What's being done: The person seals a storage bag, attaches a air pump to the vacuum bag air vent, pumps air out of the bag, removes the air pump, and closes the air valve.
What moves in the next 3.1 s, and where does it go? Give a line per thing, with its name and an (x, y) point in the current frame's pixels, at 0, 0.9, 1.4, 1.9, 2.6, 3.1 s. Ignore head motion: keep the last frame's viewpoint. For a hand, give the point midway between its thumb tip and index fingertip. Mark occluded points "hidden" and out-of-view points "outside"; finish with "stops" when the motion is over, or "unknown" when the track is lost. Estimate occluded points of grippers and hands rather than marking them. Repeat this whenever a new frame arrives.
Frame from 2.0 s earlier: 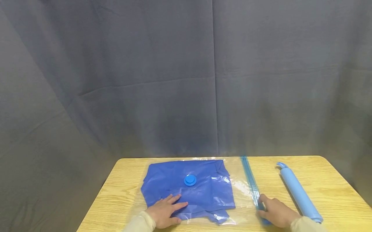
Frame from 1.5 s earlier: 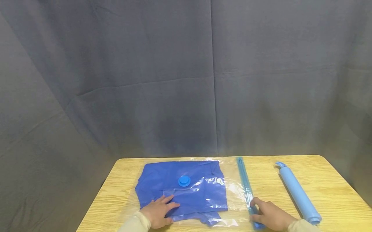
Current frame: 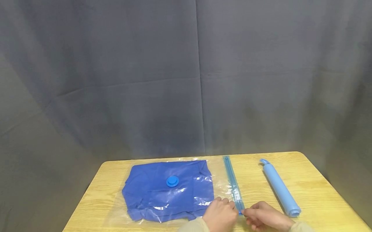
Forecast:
right hand: (241, 210) (239, 208) (239, 208) (238, 207) (240, 205) (241, 201)

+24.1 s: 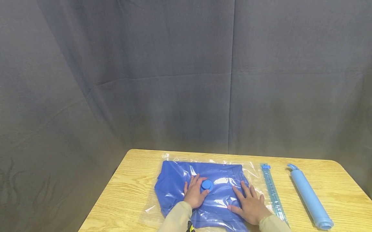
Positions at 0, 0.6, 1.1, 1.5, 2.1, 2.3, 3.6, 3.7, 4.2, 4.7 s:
round blue valve cap: (206, 184) (206, 184) (206, 184) (206, 184) (205, 183) (204, 181) (148, 178) (145, 178) (143, 181) (144, 183)
left hand: (207, 181) (206, 182) (206, 182) (206, 182) (205, 181) (204, 178) (151, 175) (149, 175) (146, 179) (146, 181)

